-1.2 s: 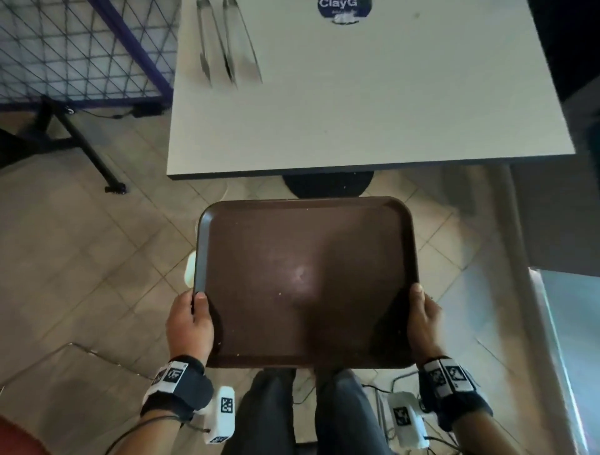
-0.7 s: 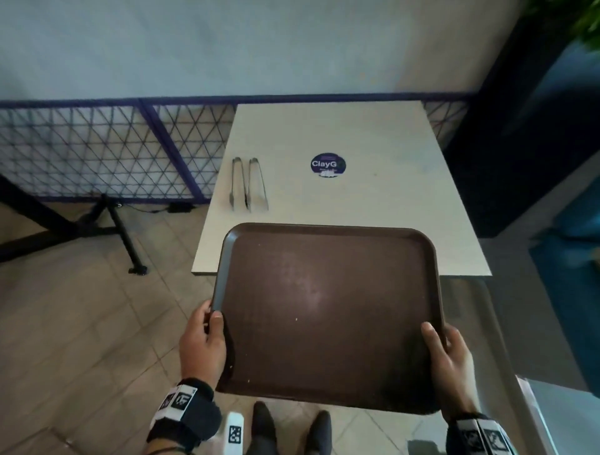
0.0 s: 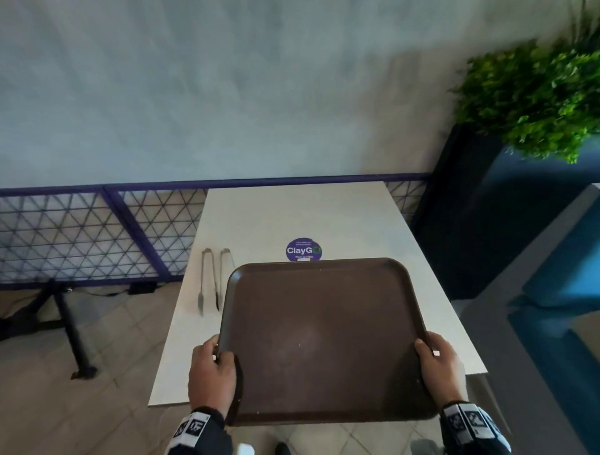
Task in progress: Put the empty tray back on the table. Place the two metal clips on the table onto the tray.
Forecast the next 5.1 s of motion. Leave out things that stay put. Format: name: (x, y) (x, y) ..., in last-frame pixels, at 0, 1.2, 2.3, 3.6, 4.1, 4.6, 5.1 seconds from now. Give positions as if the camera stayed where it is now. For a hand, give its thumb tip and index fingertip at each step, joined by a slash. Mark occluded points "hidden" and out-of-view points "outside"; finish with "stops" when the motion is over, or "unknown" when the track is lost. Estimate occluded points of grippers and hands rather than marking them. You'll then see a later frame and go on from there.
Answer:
brown plastic tray: (324, 340) (315, 256) stops
metal tongs: (209, 280) (209, 280) (209, 278) (283, 247) (294, 254) stops
metal tongs: (227, 267) (227, 267) (227, 267) (309, 245) (326, 253) stops
left hand: (224, 353)/(220, 339) (254, 266)/(250, 265) (202, 289)/(196, 286) (276, 260)/(275, 249) (290, 268)/(286, 259) stops
right hand: (419, 343)/(420, 337) (371, 259)/(371, 255) (234, 276)/(241, 273) (322, 253)/(320, 250) (339, 262)/(339, 257) stops

